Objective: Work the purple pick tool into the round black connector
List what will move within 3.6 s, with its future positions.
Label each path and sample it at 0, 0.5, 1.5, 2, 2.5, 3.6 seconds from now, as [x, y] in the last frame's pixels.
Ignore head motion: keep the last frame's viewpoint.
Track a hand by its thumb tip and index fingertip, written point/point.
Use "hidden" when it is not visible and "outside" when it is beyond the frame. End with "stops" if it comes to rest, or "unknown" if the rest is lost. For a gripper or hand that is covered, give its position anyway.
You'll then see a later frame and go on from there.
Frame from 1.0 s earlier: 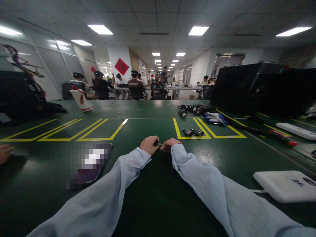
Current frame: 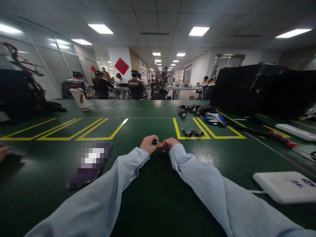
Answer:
right hand: [166, 142]/[165, 142] [164, 142]/[164, 142] [166, 143]/[165, 145] [164, 139]/[165, 141] [163, 136]/[162, 135] [165, 144]/[164, 145]

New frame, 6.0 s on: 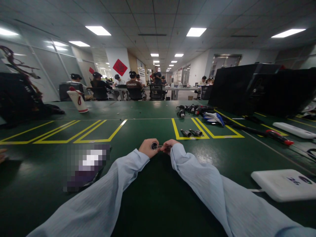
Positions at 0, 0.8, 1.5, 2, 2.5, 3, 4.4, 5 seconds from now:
round black connector with metal rim: [154, 146] [154, 145] [156, 150] [154, 176] [152, 176] [148, 171] [162, 160] [162, 161]
purple-handled pick tool: [163, 146] [164, 147] [173, 157] [183, 167] [186, 169] [187, 146] [184, 168] [189, 169]
left hand: [160, 149]/[157, 149] [161, 148]/[157, 148] [162, 151]/[160, 151] [169, 175]/[168, 181] [172, 184]/[168, 187] [177, 185]/[165, 182] [166, 167]/[166, 156] [166, 166]/[165, 153]

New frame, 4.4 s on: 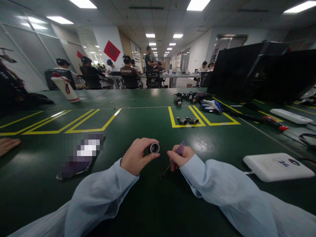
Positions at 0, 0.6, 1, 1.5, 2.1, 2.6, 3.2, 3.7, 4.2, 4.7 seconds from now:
purple-handled pick tool: [177, 155] [181, 156] [176, 166] [174, 172] [184, 159] [178, 163] [181, 150] [176, 165] stops
left hand: [158, 154]/[158, 144] [157, 153]/[158, 142] [158, 152]/[157, 143] [157, 151]/[158, 143] [154, 149]/[153, 142] [154, 149]/[154, 141] [154, 150]/[153, 142] stops
right hand: [166, 152]/[171, 159] [171, 153]/[168, 155] [167, 163]/[163, 163] [166, 166]/[161, 166] [169, 157]/[172, 168] [165, 164]/[171, 172] [172, 146]/[171, 151] [165, 162]/[162, 163] stops

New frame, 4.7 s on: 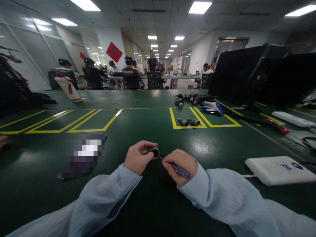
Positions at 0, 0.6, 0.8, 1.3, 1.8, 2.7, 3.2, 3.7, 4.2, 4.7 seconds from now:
round black connector with metal rim: [154, 153] [154, 151] [155, 151] [157, 152] [161, 157] [157, 158] [149, 136] [146, 125] [147, 126] [151, 131]
purple-handled pick tool: [177, 169] [180, 163] [180, 164] [178, 160] [187, 164] [183, 174] [171, 148] [166, 131] [163, 130] [164, 135]
left hand: [157, 154]/[156, 147] [157, 152]/[155, 144] [157, 152]/[155, 145] [158, 154]/[157, 145] [161, 159]/[161, 150] [159, 157]/[160, 152] [151, 134]/[150, 131] [149, 127]/[148, 121] [152, 129]/[151, 126] [155, 132]/[153, 132]
right hand: [166, 165]/[163, 166] [168, 160]/[172, 171] [167, 161]/[170, 171] [167, 157]/[172, 167] [176, 159]/[172, 166] [169, 169]/[167, 171] [164, 146]/[161, 146] [160, 127]/[158, 128] [162, 128]/[158, 129] [159, 133]/[156, 135]

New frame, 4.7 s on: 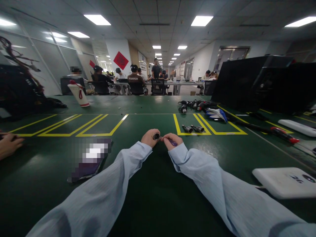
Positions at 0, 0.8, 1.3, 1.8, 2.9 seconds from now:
right hand: [165, 139]/[162, 141] [167, 137]/[165, 139] [168, 135]/[167, 138] stops

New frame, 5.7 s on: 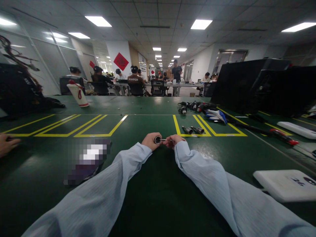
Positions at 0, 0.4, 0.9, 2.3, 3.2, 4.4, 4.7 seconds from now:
round black connector with metal rim: [157, 140] [158, 141] [158, 139] [157, 139] [159, 171] [145, 169] [152, 167]
purple-handled pick tool: hidden [167, 143] [166, 141] [167, 141] [183, 160] [186, 168] [186, 170]
left hand: [162, 142]/[160, 143] [163, 143]/[160, 143] [163, 142]/[160, 141] [163, 141]/[160, 141] [168, 170]/[166, 174] [172, 206]/[160, 182] [170, 207]/[165, 182]

